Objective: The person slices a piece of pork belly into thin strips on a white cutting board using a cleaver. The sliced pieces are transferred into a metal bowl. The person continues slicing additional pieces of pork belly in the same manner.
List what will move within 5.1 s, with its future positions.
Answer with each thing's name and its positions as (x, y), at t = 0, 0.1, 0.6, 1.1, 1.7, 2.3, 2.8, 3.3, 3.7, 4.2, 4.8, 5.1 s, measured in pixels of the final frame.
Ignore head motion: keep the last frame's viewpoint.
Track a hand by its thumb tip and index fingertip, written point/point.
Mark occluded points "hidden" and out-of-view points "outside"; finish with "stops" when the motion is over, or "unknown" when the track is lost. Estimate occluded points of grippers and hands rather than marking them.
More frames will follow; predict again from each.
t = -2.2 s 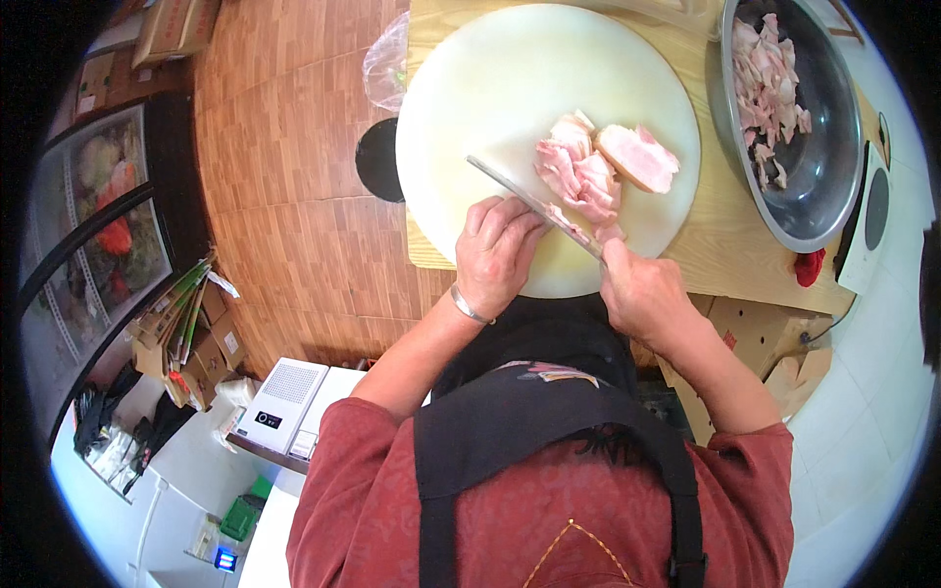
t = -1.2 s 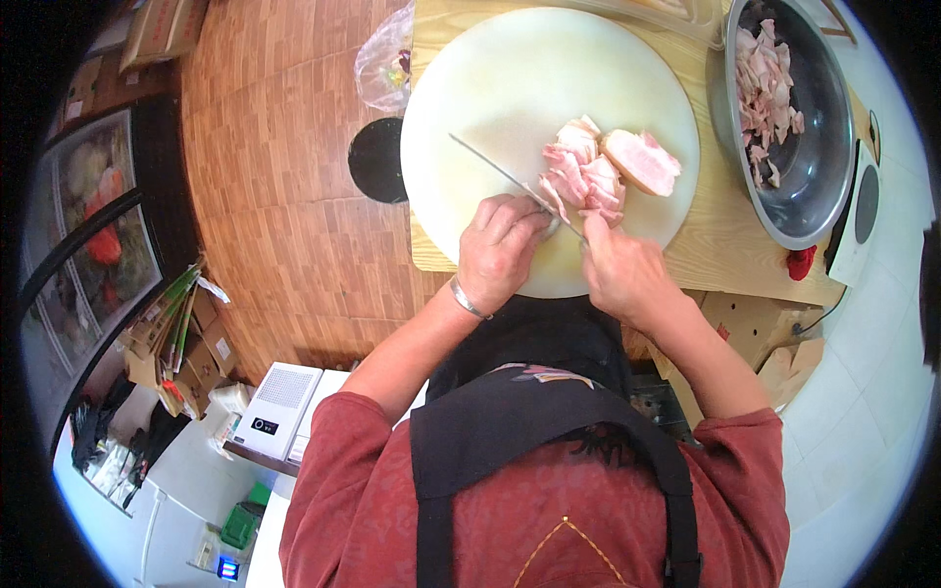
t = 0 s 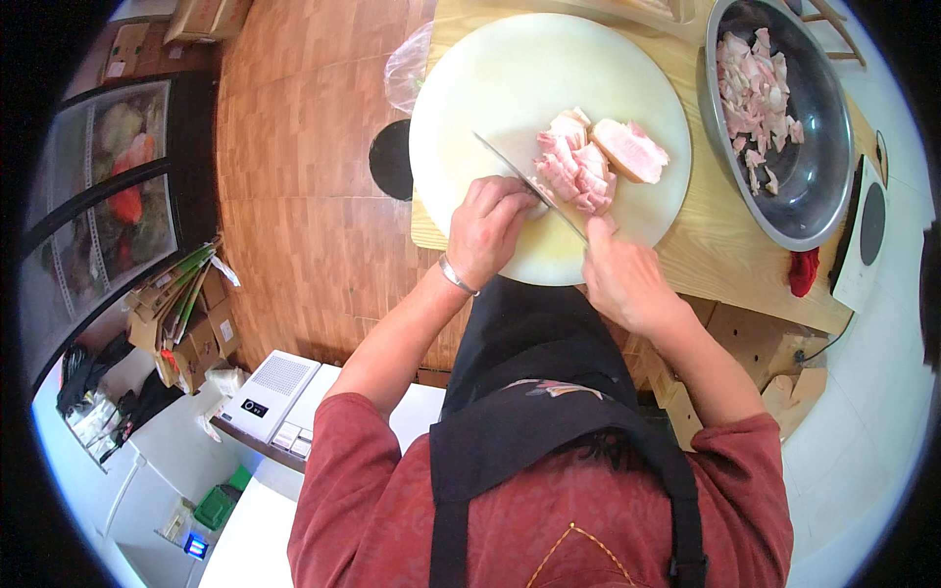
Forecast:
steel cleaver: (535, 188) (544, 204) (554, 217) (515, 174) (563, 232) (549, 200) (517, 186) (548, 214) (524, 196) (509, 169) (533, 205) (534, 208)
right hand: (589, 253)/(593, 237) (597, 270)/(601, 255) (611, 289)/(617, 277) (570, 239)/(577, 228) (613, 307)/(623, 295) (600, 272)/(606, 259) (575, 250)/(580, 238) (604, 283)/(611, 272) (586, 269)/(590, 250) (563, 234)/(570, 219) (591, 277)/(601, 266) (587, 279)/(594, 265)

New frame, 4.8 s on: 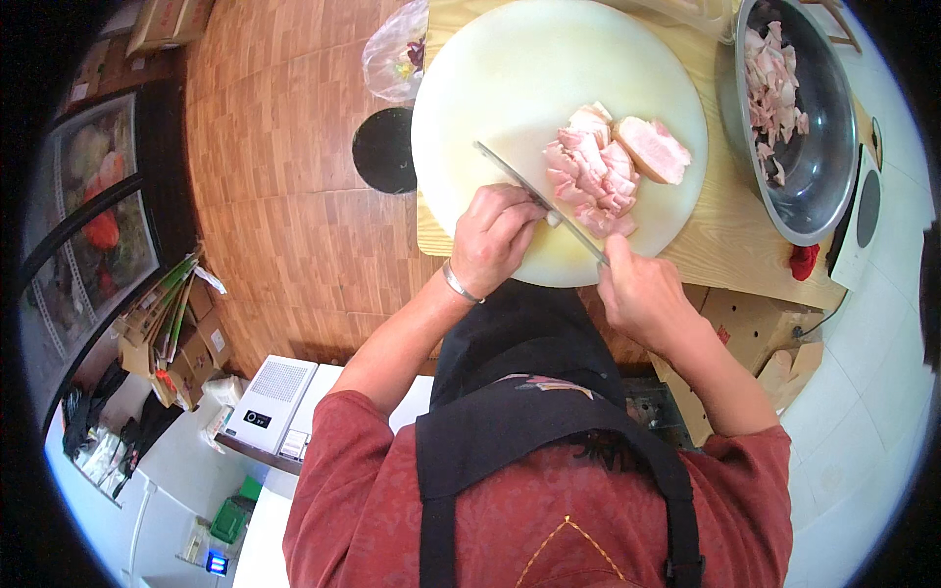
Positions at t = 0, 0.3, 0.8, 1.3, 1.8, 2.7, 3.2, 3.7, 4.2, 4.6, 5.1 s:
steel cleaver: (544, 203) (545, 206) (560, 213) (551, 206) (531, 180) (532, 204) (637, 98) (737, 154) (560, 178) (603, 155) (589, 173)
small pork belly piece: (547, 213) (549, 218) (542, 211) (545, 219) (541, 216) (528, 216) hidden hidden hidden hidden hidden
pork belly block with rind: (651, 150) (651, 150) (651, 150) (651, 150) (651, 150) (651, 150) (636, 118) (619, 87) (452, 154) (496, 167) (513, 187)
pile of pork slices: (591, 168) (591, 168) (591, 168) (591, 168) (591, 168) (591, 168) (591, 168) (591, 168) (593, 156) (636, 139) (632, 146)
left hand: (531, 220)/(536, 211) (532, 222)/(537, 213) (526, 218)/(531, 210) (527, 221)/(533, 213) (521, 223)/(532, 212) (518, 227)/(527, 215) (580, 180)/(587, 157) (599, 108)/(609, 73) (440, 155)/(445, 129) (547, 231)/(543, 216) (522, 199)/(522, 169)
right hand: (607, 276)/(618, 265) (604, 278)/(611, 264) (618, 283)/(629, 272) (605, 278)/(617, 263) (588, 243)/(593, 220) (595, 268)/(602, 254) (651, 208)/(662, 169) (711, 242)/(721, 214) (609, 247)/(614, 224) (642, 238)/(649, 220) (632, 261)/(639, 248)

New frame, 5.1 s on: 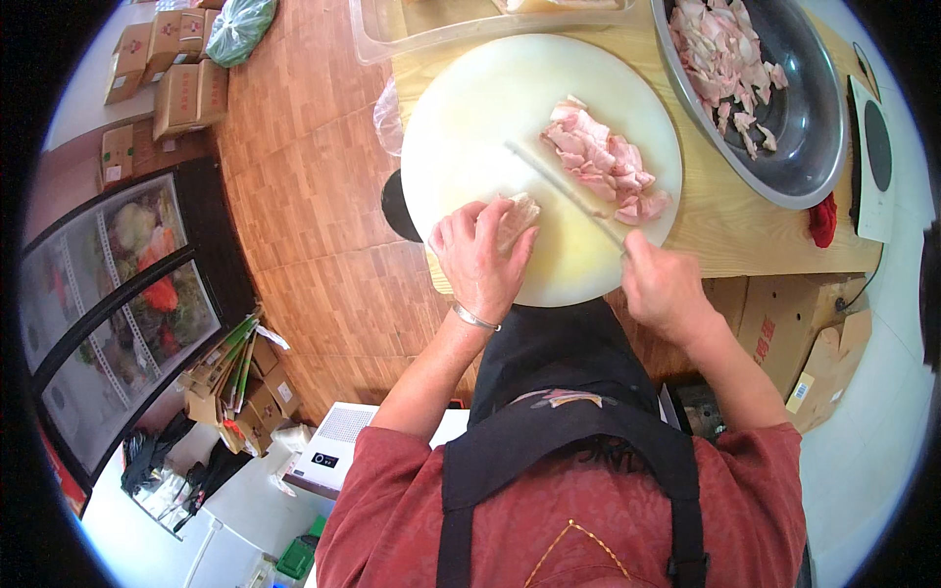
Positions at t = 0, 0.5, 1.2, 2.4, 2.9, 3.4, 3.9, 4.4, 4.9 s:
steel cleaver: (569, 194) (551, 242) (536, 187) (519, 201) (557, 231) (536, 190) (488, 168) (511, 200) (557, 233)
left hand: (515, 232)/(506, 205) (513, 235)/(525, 212) (520, 232)/(530, 216) stops
right hand: (629, 268)/(631, 255) (626, 308)/(626, 302) (598, 250)/(600, 233) (593, 266)/(593, 251) (624, 295)/(627, 282) (599, 256)/(605, 241) (559, 233)/(560, 217) (578, 262)/(581, 248) (623, 300)/(625, 284)

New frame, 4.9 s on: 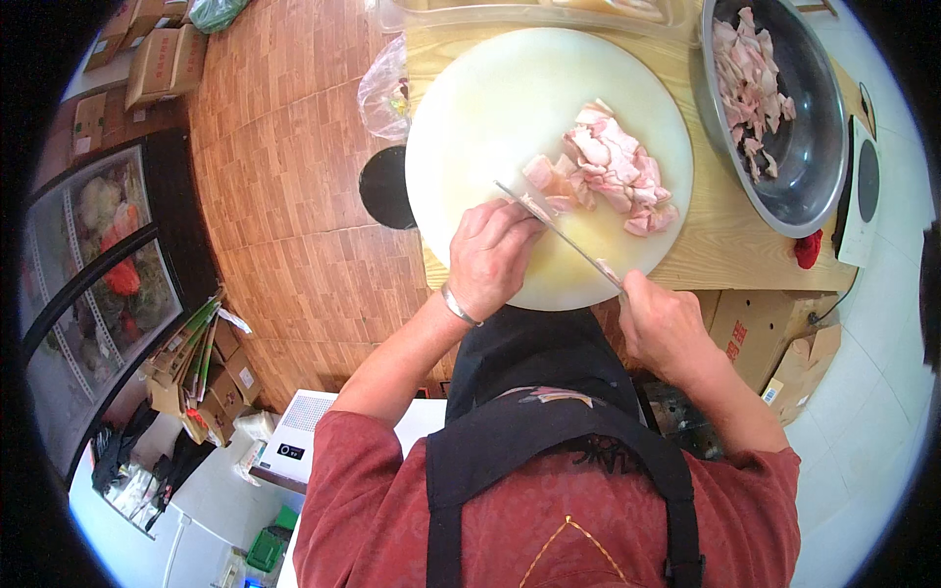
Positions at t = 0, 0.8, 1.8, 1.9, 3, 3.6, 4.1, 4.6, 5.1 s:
steel cleaver: (563, 235) (533, 211) (562, 233) (564, 233) (523, 184) (482, 184) (555, 238) (533, 192) (557, 241)
right hand: (625, 308)/(629, 293) (598, 278)/(599, 262) (629, 300)/(634, 287) (629, 300)/(633, 286) (584, 248)/(589, 233) (563, 243)/(564, 227) (625, 300)/(629, 287) (595, 257)/(600, 241) (630, 306)/(636, 291)

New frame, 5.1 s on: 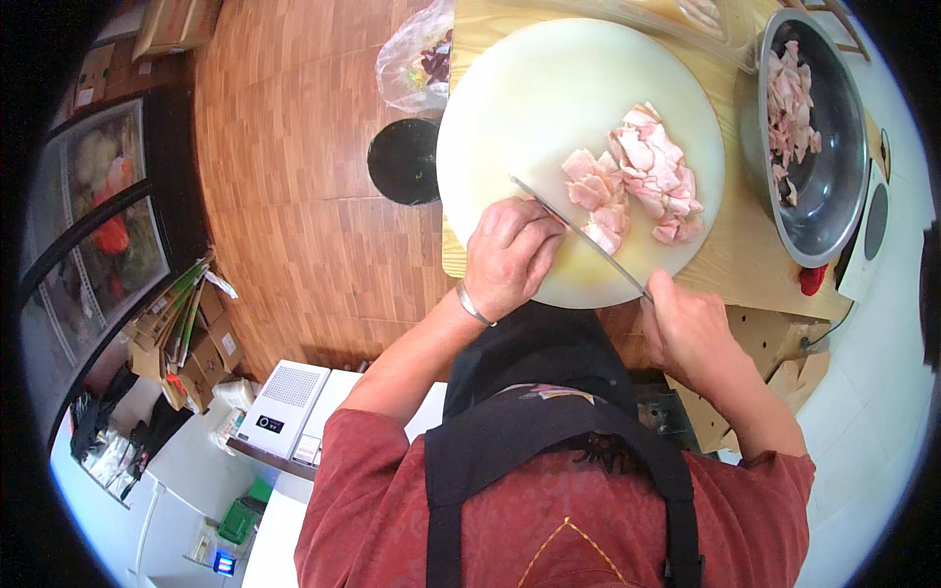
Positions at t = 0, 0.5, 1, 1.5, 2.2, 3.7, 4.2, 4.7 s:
steel cleaver: (584, 238) (520, 180) (578, 239) (559, 191) (522, 199) (563, 212) (496, 188) (570, 230)
left hand: (551, 239)/(557, 225) (548, 239)/(552, 225) (547, 238)/(549, 226) (544, 255)/(550, 233) stops
right hand: (649, 313)/(658, 299) (590, 246)/(597, 230) (644, 309)/(648, 294) (617, 263)/(621, 247) (595, 260)/(588, 230) (627, 280)/(634, 268) (582, 251)/(580, 226) (639, 295)/(647, 283)

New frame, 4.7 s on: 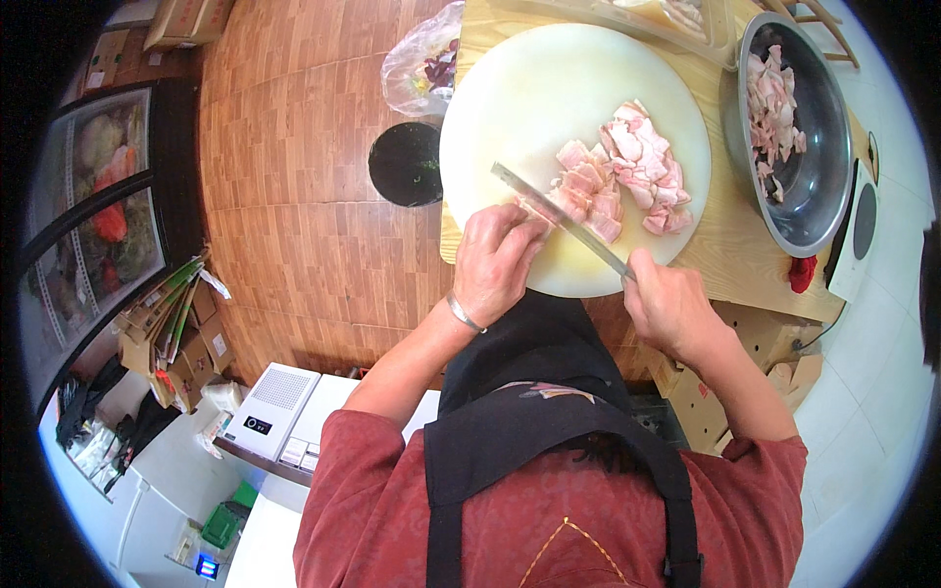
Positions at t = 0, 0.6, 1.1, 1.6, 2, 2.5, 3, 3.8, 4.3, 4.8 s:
steel cleaver: (565, 220) (507, 193) (566, 231) (504, 199) (484, 185) (565, 238) (540, 227) (561, 240) (548, 233) (568, 190)
left hand: (533, 243)/(539, 226) (534, 246)/(538, 228) (532, 244)/(537, 230) (533, 246)/(535, 231) (529, 247)/(534, 232) (534, 246)/(536, 232) (534, 251)/(533, 238) (532, 249)/(532, 238) (532, 250)/(530, 239) (540, 222)/(537, 203)
right hand: (632, 283)/(639, 271) (579, 247)/(582, 229) (632, 291)/(640, 279) (580, 256)/(583, 238) (567, 241)/(568, 225) (634, 296)/(640, 284) (601, 276)/(605, 256) (633, 297)/(640, 285) (607, 283)/(611, 272) (618, 253)/(622, 231)

